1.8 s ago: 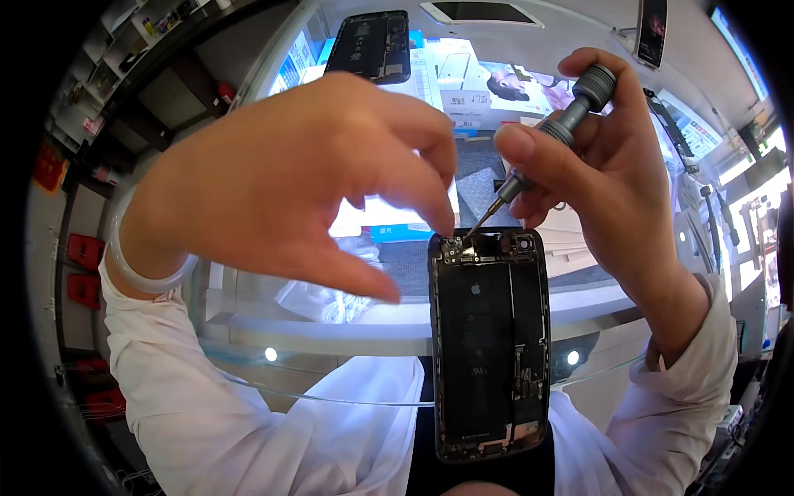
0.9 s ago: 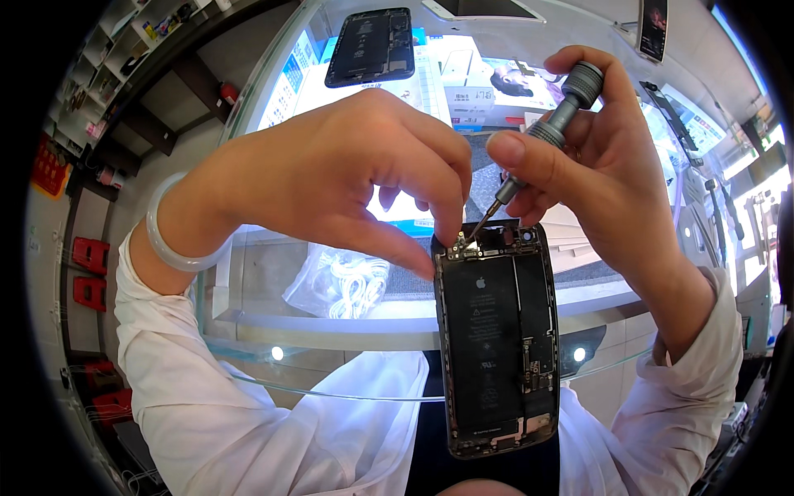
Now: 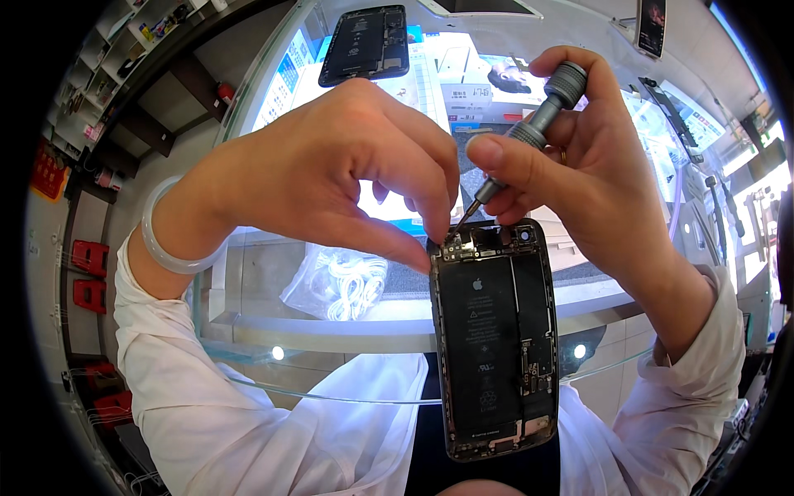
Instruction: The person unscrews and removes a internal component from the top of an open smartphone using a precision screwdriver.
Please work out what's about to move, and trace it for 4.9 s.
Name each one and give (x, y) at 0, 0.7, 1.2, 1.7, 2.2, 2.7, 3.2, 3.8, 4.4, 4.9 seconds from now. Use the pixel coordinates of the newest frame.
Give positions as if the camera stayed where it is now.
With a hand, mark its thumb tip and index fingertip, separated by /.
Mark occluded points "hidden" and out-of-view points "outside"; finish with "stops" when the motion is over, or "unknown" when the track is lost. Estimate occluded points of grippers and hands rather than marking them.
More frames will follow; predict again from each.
gray precision screwdriver: (526, 136) (526, 134) (524, 137) (521, 132) (529, 134) (515, 126) (512, 126) (448, 151) (443, 124) (436, 129)
left hand: (409, 277)/(423, 240) (409, 275)/(423, 242) (409, 274)/(422, 244) (404, 269)/(416, 240) (408, 268)/(420, 239) (405, 258)/(417, 228) (409, 251)/(418, 222) (376, 231)/(419, 210) (381, 238)/(398, 207) (390, 223)/(396, 198)
right hand: (482, 151)/(520, 70) (482, 143)/(522, 67) (477, 144)/(520, 71) (474, 137)/(518, 66) (484, 156)/(534, 51) (476, 146)/(531, 42) (470, 162)/(532, 39) (458, 152)/outside (417, 151)/outside (412, 136)/outside

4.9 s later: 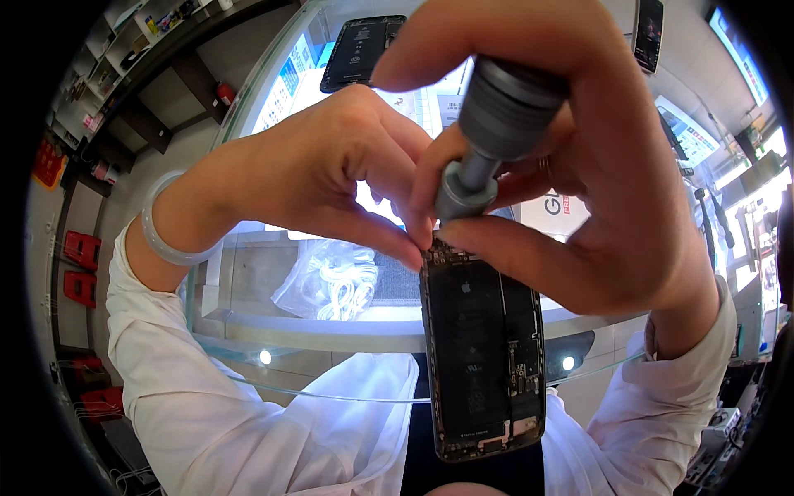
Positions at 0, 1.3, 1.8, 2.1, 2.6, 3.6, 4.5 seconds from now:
gray precision screwdriver: (470, 184) (486, 163) (481, 144) (457, 143) (460, 155) (644, 89) (546, 198)
left hand: (407, 267)/(416, 244) (419, 269)/(421, 245) (413, 247)/(419, 223) (399, 236)/(406, 215) (397, 247)/(397, 214) (435, 230)/(414, 187) (420, 94)/(405, 104)
right hand: (438, 181)/(461, 16) (456, 177)/(477, 31) (459, 156)/(469, 24) (451, 148)/(457, 22) (456, 138)/(460, 26) (591, 114)/(613, 15) (517, 220)/(517, 198)

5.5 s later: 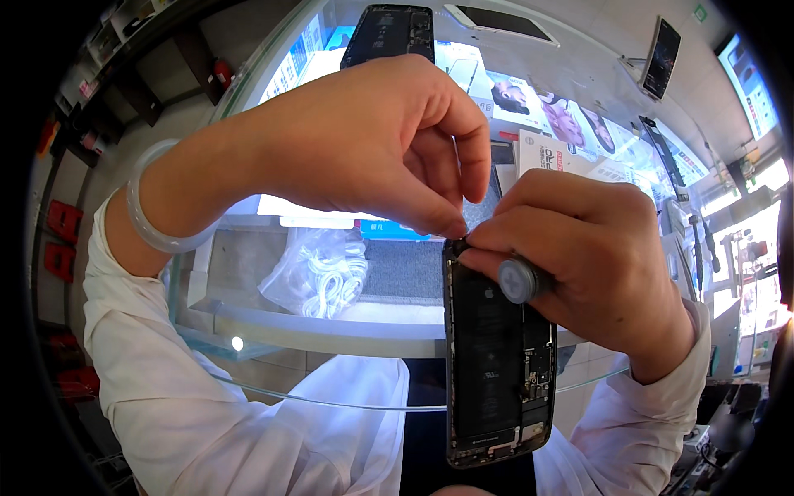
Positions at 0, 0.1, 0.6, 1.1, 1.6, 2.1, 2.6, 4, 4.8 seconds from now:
gray precision screwdriver: (524, 278) (533, 274) (543, 279) (573, 280) (560, 330) (561, 335) (546, 317) (552, 287) (533, 251)
left hand: (447, 241)/(458, 203) (451, 242)/(462, 203) (447, 239)/(460, 208) (449, 252)/(458, 221) (408, 238)/(450, 252) (412, 200)/(440, 205) (402, 197)/(437, 199) (412, 220)/(454, 218) (392, 211)/(441, 229)
right hand: (493, 263)/(496, 247) (496, 257)/(496, 239) (496, 269)/(489, 248) (530, 255)/(507, 238) (521, 302)/(493, 271) (524, 303)/(502, 268) (499, 284)/(501, 255) (492, 261)/(495, 245) (483, 248)/(492, 239)

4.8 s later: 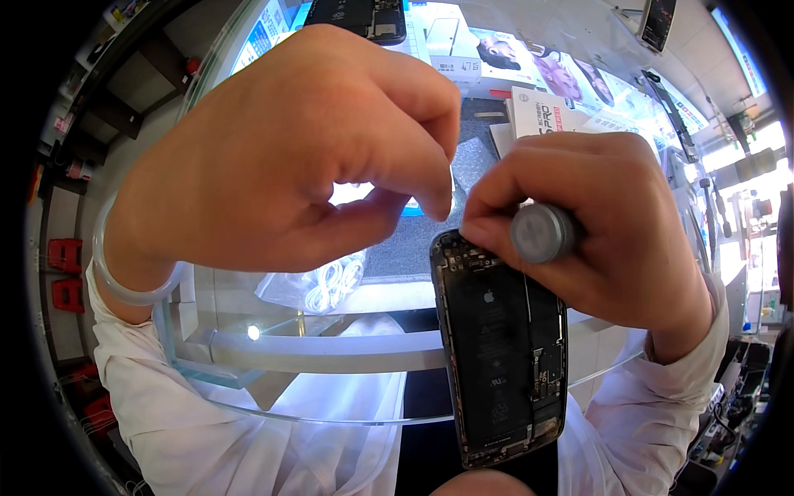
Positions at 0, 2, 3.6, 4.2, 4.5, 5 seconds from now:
gray precision screwdriver: (543, 232) (543, 299) (530, 322) (693, 164) (680, 126) (605, 54)
left hand: (362, 196)/(424, 213) (395, 262)/(430, 260) (394, 264)/(413, 259) (381, 258)/(423, 266) (375, 262)/(420, 271) (377, 254)/(422, 258)
right hand: (479, 231)/(490, 220) (489, 275)/(483, 261) (505, 280)/(484, 262) (735, 69)/(658, 62) unknown

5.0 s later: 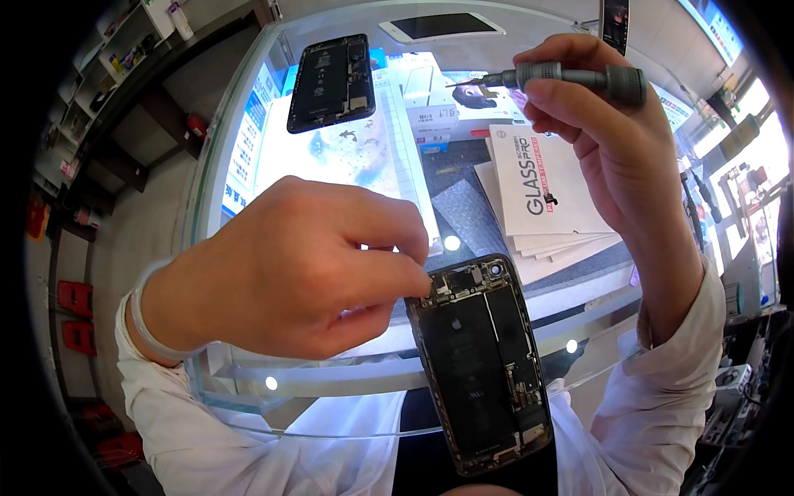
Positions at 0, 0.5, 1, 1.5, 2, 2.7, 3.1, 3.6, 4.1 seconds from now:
gray precision screwdriver: (542, 77) (480, 81) (480, 84) (553, 112) (547, 120) (542, 129) (533, 137) (534, 146) (504, 231)
left hand: (368, 288)/(406, 287) (364, 292)/(403, 296) (365, 294)/(404, 297) (389, 197)/(385, 155) (402, 198)/(390, 168) (403, 188)/(390, 177) (398, 192)/(389, 182) (403, 207)/(391, 195) (400, 273)/(401, 262)
right hand: (544, 98)/(529, 57) (467, 90)/(463, 67) (463, 91)/(462, 74) (589, 84)/(551, 92) (568, 73)/(532, 83) (557, 92)/(523, 95) (542, 109)/(517, 101) (536, 141)/(525, 112) (514, 269)/(504, 155)

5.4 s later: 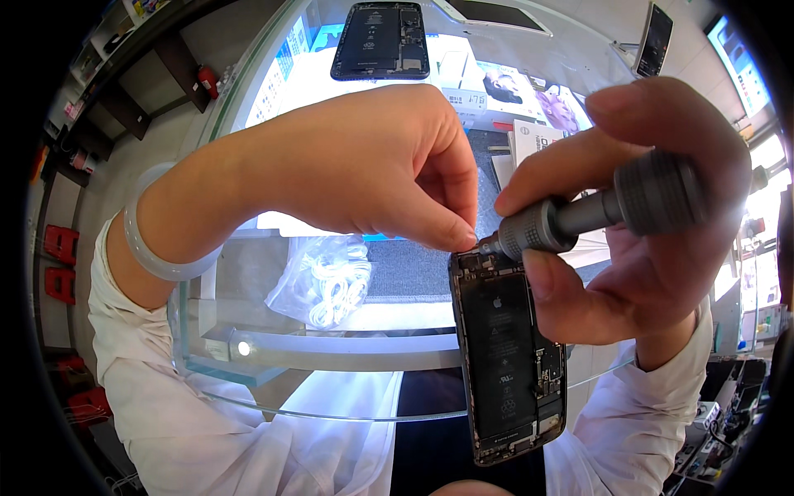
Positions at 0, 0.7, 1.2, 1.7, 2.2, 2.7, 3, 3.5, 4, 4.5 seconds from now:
gray precision screwdriver: (541, 229) (557, 208) (592, 182) (598, 212) (590, 231) (593, 230) (589, 235) (587, 236) (587, 237) (577, 239)
left hand: (462, 240)/(449, 236) (444, 247)/(445, 239) (452, 262)/(456, 234) (455, 281)/(450, 251) (437, 295)/(448, 266) (439, 289)/(450, 265) (429, 288)/(444, 265) (448, 285)/(449, 257) (448, 288)/(449, 260) (451, 267)/(452, 254)
right hand: (538, 262)/(603, 52) (559, 245)/(642, 41) (588, 220)/(674, 50) (583, 235)/(658, 43) (573, 247)/(673, 73) (570, 254)/(680, 78) (568, 259)/(677, 80) (567, 258)/(688, 77) (569, 260)/(686, 79) (571, 253)/(662, 76)

